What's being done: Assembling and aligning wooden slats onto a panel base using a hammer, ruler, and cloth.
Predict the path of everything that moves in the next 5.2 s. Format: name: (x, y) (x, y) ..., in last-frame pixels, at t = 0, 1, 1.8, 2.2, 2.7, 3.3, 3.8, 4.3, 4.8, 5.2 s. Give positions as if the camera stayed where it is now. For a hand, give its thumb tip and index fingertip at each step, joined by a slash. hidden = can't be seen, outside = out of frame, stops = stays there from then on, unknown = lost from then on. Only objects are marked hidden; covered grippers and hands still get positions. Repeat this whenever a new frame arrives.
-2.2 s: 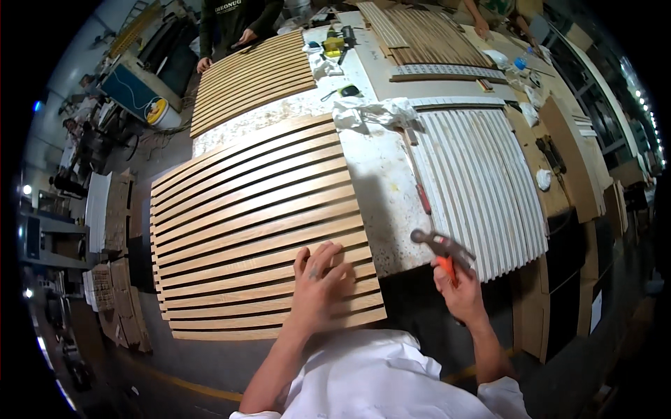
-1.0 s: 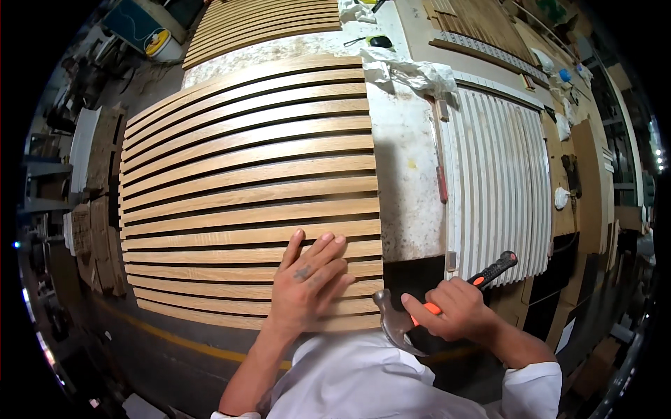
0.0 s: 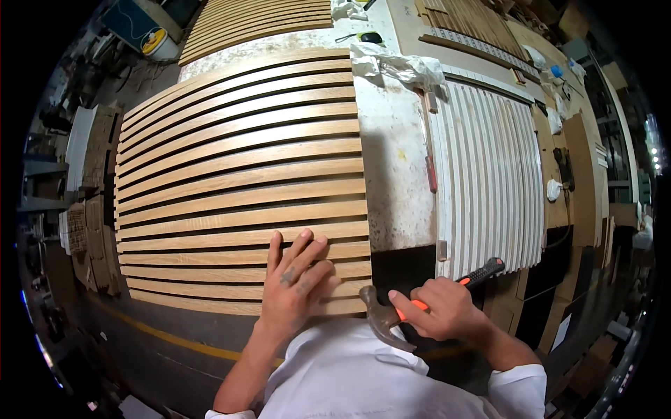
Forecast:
claw hammer with orange and black handle: (428, 302) (414, 314) (400, 289) (411, 290) (405, 284) (396, 281) (394, 260) (398, 249) (399, 239) (404, 230)
wooden slatted panel with black back: (243, 180) (243, 180) (250, 187) (236, 189) (237, 194) (251, 189) (252, 189) (252, 188) (246, 191) (246, 189)
left hand: (332, 279)/(329, 267) (331, 302)/(333, 284) (125, 250)/(129, 254) (129, 255)/(128, 253) (133, 265)/(133, 265) (127, 248)/(128, 249) (126, 235)/(129, 237) (123, 230)/(126, 232) (126, 228)/(125, 228) (121, 221)/(125, 222)
right hand: (414, 301)/(401, 291) (411, 314)/(401, 298) (375, 279)/(382, 261) (391, 269)/(402, 256) (385, 267)/(388, 257) (379, 261)/(382, 242) (379, 237)/(379, 221) (382, 227)/(382, 208) (383, 216)/(382, 198) (388, 207)/(385, 191)

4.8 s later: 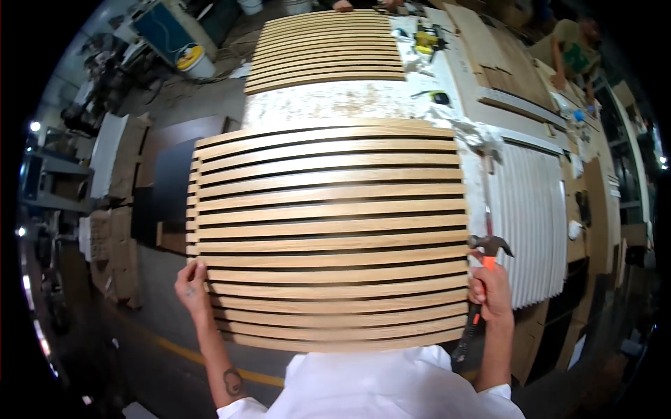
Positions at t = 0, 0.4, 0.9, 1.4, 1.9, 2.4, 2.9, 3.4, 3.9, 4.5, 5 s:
claw hammer with orange and black handle: (484, 285) (488, 279) (483, 273) (482, 260) (483, 246) (486, 240) (485, 229) (487, 239) (489, 234) (477, 224) (475, 215)
left hand: (201, 264)/(197, 263) (196, 256)/(198, 257) (198, 243)/(196, 246) (201, 233)/(197, 235) (203, 220)/(200, 224) (198, 217)/(194, 221) (202, 203)/(195, 211) (200, 206)/(195, 211) (199, 207)/(195, 213) (201, 209)/(199, 212) (199, 196)/(198, 197)
right hand: (476, 269)/(472, 255) (479, 263)/(474, 250) (472, 256)/(468, 246) (471, 241)/(467, 225) (474, 224)/(467, 210) (476, 219)/(468, 205) (474, 208)/(468, 195) (488, 205)/(478, 209) (487, 198)/(477, 204) (466, 196)/(470, 201) (464, 188)/(460, 183)

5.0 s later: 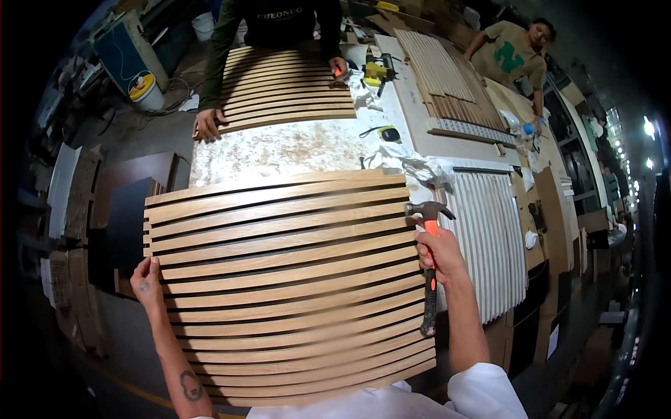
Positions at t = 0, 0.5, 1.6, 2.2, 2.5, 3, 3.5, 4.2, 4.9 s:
claw hammer with orange and black handle: (431, 259) (442, 264) (431, 238) (429, 228) (434, 229) (438, 236) (425, 227) (419, 214) (421, 213)
left hand: (154, 259)/(152, 258) (152, 261)/(150, 262) (146, 245)/(144, 249) (149, 230)/(146, 239) (149, 233)/(146, 240) (149, 237)/(146, 242) (149, 236)/(148, 238) (150, 221)/(149, 221) (153, 225)/(154, 225)
right hand: (418, 235)/(414, 228) (435, 231)/(434, 237) (417, 215)/(413, 208) (412, 204)/(409, 200) (425, 198)/(420, 200) (437, 197)/(430, 202) (405, 201)/(409, 207) (402, 187)/(408, 192) (408, 186)/(411, 189)

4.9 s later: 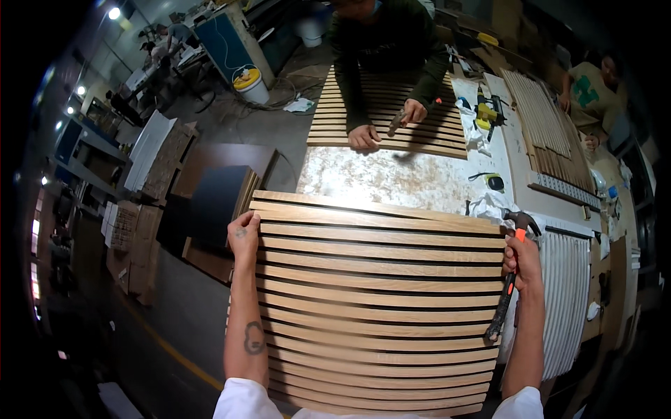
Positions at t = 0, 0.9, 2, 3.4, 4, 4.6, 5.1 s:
claw hammer with orange and black handle: (514, 266) (286, 157) (492, 179) (517, 263) (511, 258) (507, 262) (493, 302)
wooden slatted panel with black back: (377, 304) (325, 301) (370, 297) (373, 299) (383, 299) (378, 305) (389, 306)
left hand: (256, 215)/(255, 215) (283, 208)/(264, 220) (278, 214)/(256, 216) (269, 211)/(256, 213) (273, 210)/(257, 212) (382, 222)/(369, 220) (486, 229)/(481, 228)
right hand: (509, 238)/(511, 241) (252, 188)/(256, 184) (444, 186)/(457, 186) (523, 236)/(520, 244) (504, 233)/(509, 239) (503, 234)/(506, 238) (503, 284)/(512, 274)

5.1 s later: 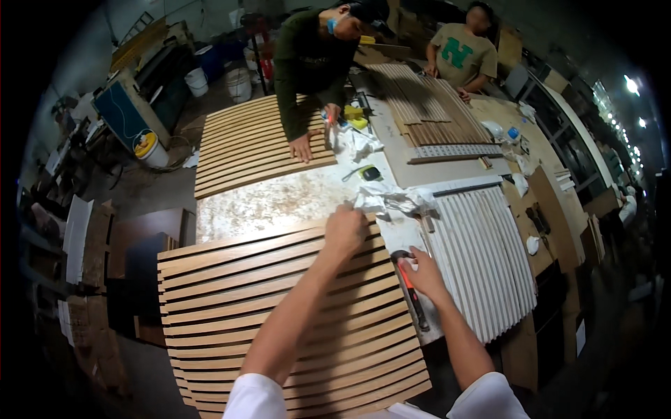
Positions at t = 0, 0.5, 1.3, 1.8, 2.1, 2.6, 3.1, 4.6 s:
wooden slatted panel with black back: (294, 319) (288, 327) (278, 340) (284, 334) (283, 341) (293, 358) (300, 370) (239, 328)
left hand: (358, 222)/(354, 222) (217, 261)/(212, 259) (164, 291)/(158, 290) (191, 408)/(204, 404) outside/(201, 415) (189, 416)/(200, 415) (192, 404)/(203, 404) (161, 327)/(156, 300)
right hand: (400, 264)/(410, 251) (419, 374)/(429, 360) (416, 390)/(423, 381) (420, 392)/(421, 380) (414, 402)/(413, 399) (417, 383)/(409, 385) (420, 367)/(406, 366) (409, 286)/(399, 253)

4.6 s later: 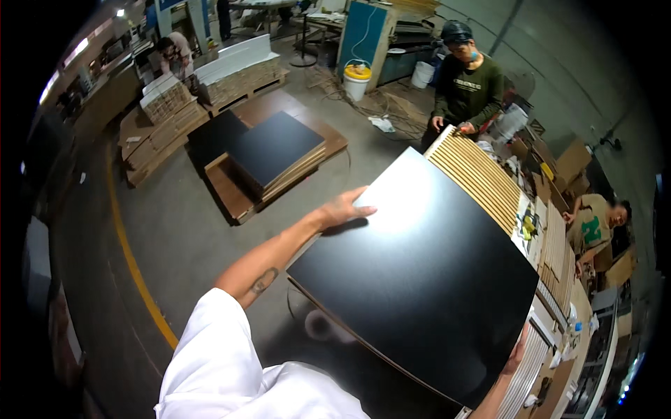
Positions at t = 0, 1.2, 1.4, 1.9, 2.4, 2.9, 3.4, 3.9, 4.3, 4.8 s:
wooden slatted panel with black back: (421, 274) (413, 272) (418, 279) (431, 273) (437, 277) (419, 284) (408, 276) (405, 267) (408, 268) (429, 214)
left hand: (375, 209)/(369, 186) (301, 297)/(300, 277) (297, 301)/(298, 280) (291, 294)/(295, 279) (294, 294)/(300, 282) (293, 302)/(292, 284) (287, 288)/(279, 275) (354, 336)/(351, 348) (370, 324)/(375, 347) (330, 323)/(346, 329)
right hand: (522, 339)/(523, 320) (496, 360)/(497, 363) (496, 362)/(495, 365) (505, 357)/(501, 362) (513, 364)/(508, 368) (499, 368)/(495, 374) (476, 377)/(477, 381) (459, 226)/(462, 229) (462, 221)/(469, 234) (559, 198)/(564, 215)

